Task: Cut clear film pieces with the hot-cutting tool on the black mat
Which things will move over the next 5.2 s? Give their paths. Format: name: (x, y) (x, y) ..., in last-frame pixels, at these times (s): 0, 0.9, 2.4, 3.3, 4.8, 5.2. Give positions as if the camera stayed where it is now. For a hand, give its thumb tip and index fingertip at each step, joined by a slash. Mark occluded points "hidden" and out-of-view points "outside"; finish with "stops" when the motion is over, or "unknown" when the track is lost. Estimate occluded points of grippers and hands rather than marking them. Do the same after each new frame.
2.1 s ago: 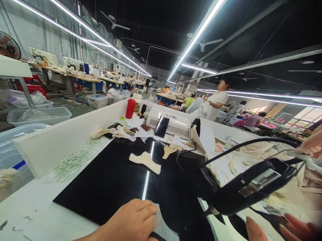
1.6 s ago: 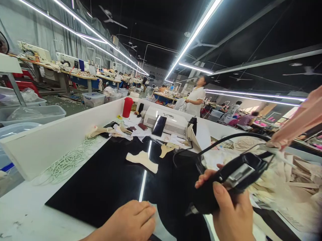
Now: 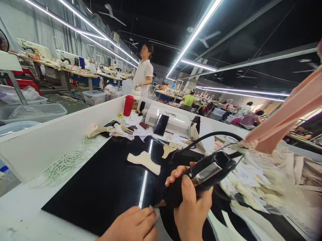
black hot-cutting tool: (199, 179) (252, 215) (256, 227) (177, 191) (214, 193) (204, 187)
clear film piece: (161, 228) (162, 232) (167, 236) (137, 228) (153, 227) (151, 225)
left hand: (156, 230)/(156, 228) outside/(161, 233) outside/(165, 232) (121, 225)/(129, 217) (141, 227)/(157, 210) outside/(157, 212)
right hand: (185, 171)/(192, 167) (226, 200)/(231, 191) (225, 213)/(235, 200) (162, 186)/(173, 173) (194, 182)/(204, 175) (185, 180)/(195, 172)

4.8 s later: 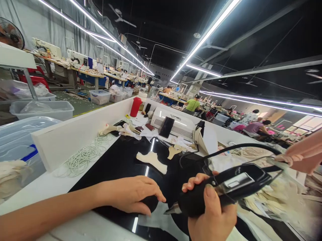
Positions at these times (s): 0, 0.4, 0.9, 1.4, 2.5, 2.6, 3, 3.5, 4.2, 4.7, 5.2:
black hot-cutting tool: (222, 189) (214, 185) (211, 189) (203, 191) (226, 192) (223, 190) (207, 181) (202, 180) (202, 189) (206, 192) (227, 192)
clear film piece: (162, 220) (160, 218) (158, 221) (153, 222) (153, 207) (150, 195) (148, 201) (148, 204) (148, 206) (152, 204) (159, 210)
left hand: (151, 219)/(166, 205) (148, 240)/(165, 207) outside/(165, 209) outside/(166, 209) (143, 190)/(143, 195) (143, 176)/(146, 184) (144, 225)/(157, 201) (143, 235)/(159, 205) (142, 236)/(157, 207) (149, 221)/(159, 201) (154, 213)/(155, 219)
right hand: (204, 180)/(212, 175) (195, 177)/(203, 172) (193, 181)/(200, 174) (186, 187)/(193, 176) (206, 181)/(214, 176) (205, 181)/(212, 176) (191, 173)/(201, 170) (188, 173)/(198, 170) (185, 184)/(192, 174) (189, 187)/(197, 178) (207, 181)/(218, 179)

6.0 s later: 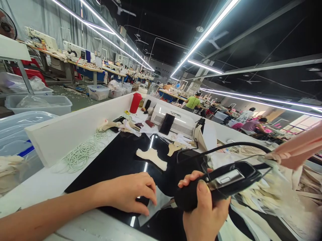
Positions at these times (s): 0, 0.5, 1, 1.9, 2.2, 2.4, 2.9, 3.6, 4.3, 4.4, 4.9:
black hot-cutting tool: (216, 185) (210, 191) (207, 197) (226, 192) (236, 193) (234, 193) (235, 187) (266, 190) stops
clear film piece: (156, 203) (157, 203) (154, 204) (157, 206) (159, 206) (158, 207) (153, 205) (155, 202) (150, 183) (150, 177) (153, 154)
left hand: (149, 218)/(156, 210) (147, 229)/(157, 213) (146, 232)/(155, 213) (155, 234)/(166, 218) (155, 234)/(167, 218) (153, 232)/(166, 218) (150, 196)/(157, 190) (153, 191)/(152, 193) (152, 181)/(152, 166) (151, 177)/(152, 162) (149, 149)/(154, 142)
right hand: (198, 177)/(208, 174) (191, 183)/(201, 176) (189, 190)/(197, 180) (207, 180)/(218, 179) (214, 180)/(225, 181) (215, 181)/(228, 182) (218, 179)/(221, 179) (195, 195)/(195, 182) (161, 182)/(159, 186) (161, 178)/(159, 182) (160, 155)/(157, 158)

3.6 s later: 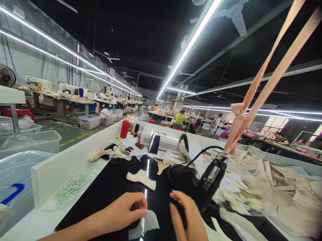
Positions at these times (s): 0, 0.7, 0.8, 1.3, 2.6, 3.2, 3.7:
clear film piece: (146, 224) (140, 204) (140, 199) (144, 175) stops
left hand: (144, 213)/(143, 215) (142, 202)/(143, 187) (141, 197)/(142, 183) (139, 171)/(143, 163) (169, 233)/outside outside outside
right hand: (174, 204)/(175, 192) (150, 201)/(149, 206) (150, 197)/(150, 202) (150, 175)/(147, 179) outside outside outside

